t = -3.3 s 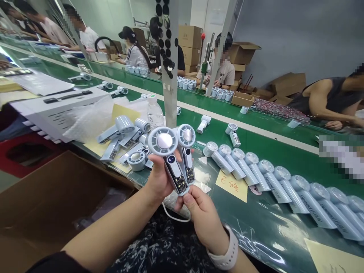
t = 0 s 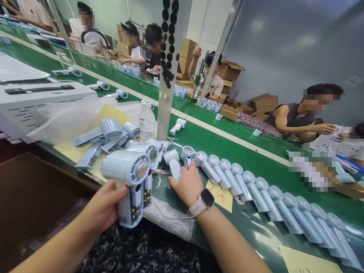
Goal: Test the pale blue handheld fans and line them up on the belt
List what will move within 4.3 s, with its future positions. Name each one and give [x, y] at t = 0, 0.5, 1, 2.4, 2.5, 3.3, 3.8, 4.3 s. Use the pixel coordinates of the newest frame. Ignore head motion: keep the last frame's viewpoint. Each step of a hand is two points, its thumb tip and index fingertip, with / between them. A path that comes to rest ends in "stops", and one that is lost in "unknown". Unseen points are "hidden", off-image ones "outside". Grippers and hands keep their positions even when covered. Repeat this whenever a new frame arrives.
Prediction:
pale blue handheld fan: [129, 182] [180, 188] [183, 186] [183, 187] [183, 189] [182, 188] [194, 196] [187, 198]
pale blue handheld fan: [148, 171] [227, 200] [211, 193] [210, 196] [211, 197] [215, 196] [216, 204] [216, 207]
pale blue handheld fan: [173, 162] hidden hidden hidden hidden hidden [183, 171] hidden
pale blue handheld fan: [188, 156] [199, 169] [199, 169] [199, 169] [199, 169] hidden hidden hidden
left hand: [132, 186]/[139, 179] [192, 191]/[193, 183] [192, 207]/[192, 193] [189, 201]/[186, 192] [191, 202]/[189, 192] [183, 180]/[185, 186] [194, 203]/[190, 185] [199, 220]/[195, 198]
right hand: [171, 179]/[182, 172] [208, 223]/[209, 196] [209, 207]/[202, 201] [209, 203]/[202, 203] [208, 204]/[202, 201] [211, 210]/[205, 202] [226, 200]/[211, 196] [222, 198]/[213, 206]

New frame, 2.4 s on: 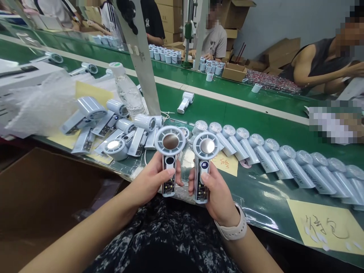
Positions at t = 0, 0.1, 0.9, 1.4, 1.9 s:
pale blue handheld fan: [169, 158] [171, 159] [171, 159] [183, 165] [174, 168]
pale blue handheld fan: [204, 163] [205, 164] [210, 162] [210, 170] [210, 173]
left hand: [177, 170]/[176, 162] [179, 171]/[179, 162] [169, 151]/[176, 156] [180, 173]/[180, 155] [185, 189]/[187, 167]
right hand: [201, 170]/[196, 171] [201, 171]/[196, 169] [205, 176]/[200, 169] [221, 165]/[205, 163] [217, 163]/[206, 173]

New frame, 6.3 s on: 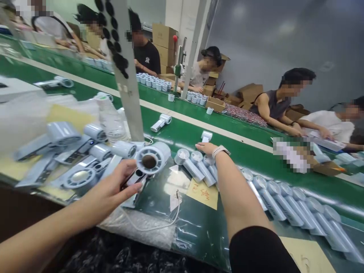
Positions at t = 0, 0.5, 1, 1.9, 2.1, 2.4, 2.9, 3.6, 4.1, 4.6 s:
pale blue handheld fan: [143, 168] [138, 177] [105, 189] [102, 202] [101, 202] [88, 211] [124, 206] [148, 199] [145, 211] [155, 206]
pale blue handheld fan: [206, 139] [158, 173] [132, 179] [131, 184] [134, 186] [131, 190] [149, 187] [189, 204] [190, 209] [190, 205]
white charging cable: [151, 229] [145, 242] [139, 256] outside outside outside [159, 243] hidden hidden hidden
left hand: [139, 185]/[143, 168] [126, 173]/[152, 173] [79, 188]/[125, 178] [55, 200]/[124, 199] [58, 195]/[120, 200] [36, 218]/[116, 209] [117, 223]/[143, 199] [151, 228]/[165, 197] [152, 237]/[161, 212] [156, 234]/[165, 205]
right hand: [199, 146]/[201, 144] [159, 204]/[150, 188] [157, 215]/[155, 216] [124, 248]/[127, 263] [131, 252]/[129, 268] [139, 237]/[142, 262] [174, 214]/[176, 201] [183, 226]/[181, 205] [180, 229]/[180, 211] [182, 226]/[180, 207]

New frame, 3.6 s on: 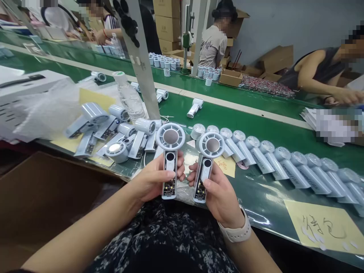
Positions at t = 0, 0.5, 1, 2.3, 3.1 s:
pale blue handheld fan: [170, 156] [169, 165] [177, 162] [173, 159] [171, 176]
pale blue handheld fan: [207, 162] [208, 166] [207, 164] [206, 169] [201, 173]
left hand: [176, 175]/[184, 157] [178, 181]/[182, 167] [180, 180]/[185, 163] [183, 167]/[182, 162] [147, 168]/[183, 177]
right hand: [202, 177]/[200, 163] [200, 180]/[198, 169] [201, 178]/[199, 167] [204, 175]/[198, 173] [202, 178]/[193, 162]

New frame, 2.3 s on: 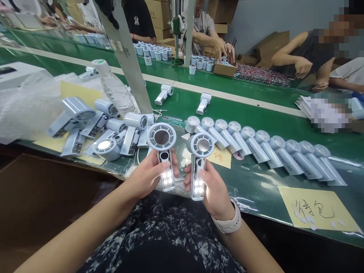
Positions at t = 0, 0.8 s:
pale blue handheld fan: [164, 154] [161, 171]
pale blue handheld fan: [200, 162] [194, 166]
left hand: [175, 161]/[174, 157] [133, 164]/[175, 172]
right hand: [197, 168]/[192, 166] [195, 172]/[185, 155]

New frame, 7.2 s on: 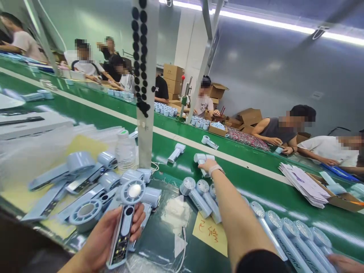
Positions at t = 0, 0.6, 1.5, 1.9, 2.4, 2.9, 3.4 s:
pale blue handheld fan: [127, 216] [113, 262] outside outside [84, 268] outside outside
pale blue handheld fan: [211, 161] [173, 216] [165, 224] [150, 216] [140, 209] [154, 202] [154, 196]
pale blue handheld fan: [200, 162] hidden hidden [151, 255] stops
white charging cable: [184, 250] [184, 250] outside outside outside hidden hidden
left hand: [128, 207]/[134, 214] [102, 250]/[136, 233] [81, 259]/[133, 255] outside/[111, 271] outside/[111, 255] outside outside
right hand: [198, 163]/[201, 163] [156, 242]/[160, 236] [172, 257]/[177, 263] outside outside outside outside

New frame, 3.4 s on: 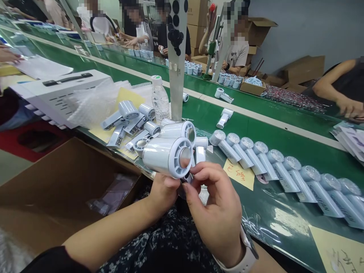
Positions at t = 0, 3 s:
pale blue handheld fan: [185, 138] [203, 135]
right hand: [191, 183]/[195, 186] [193, 107]/[201, 99]

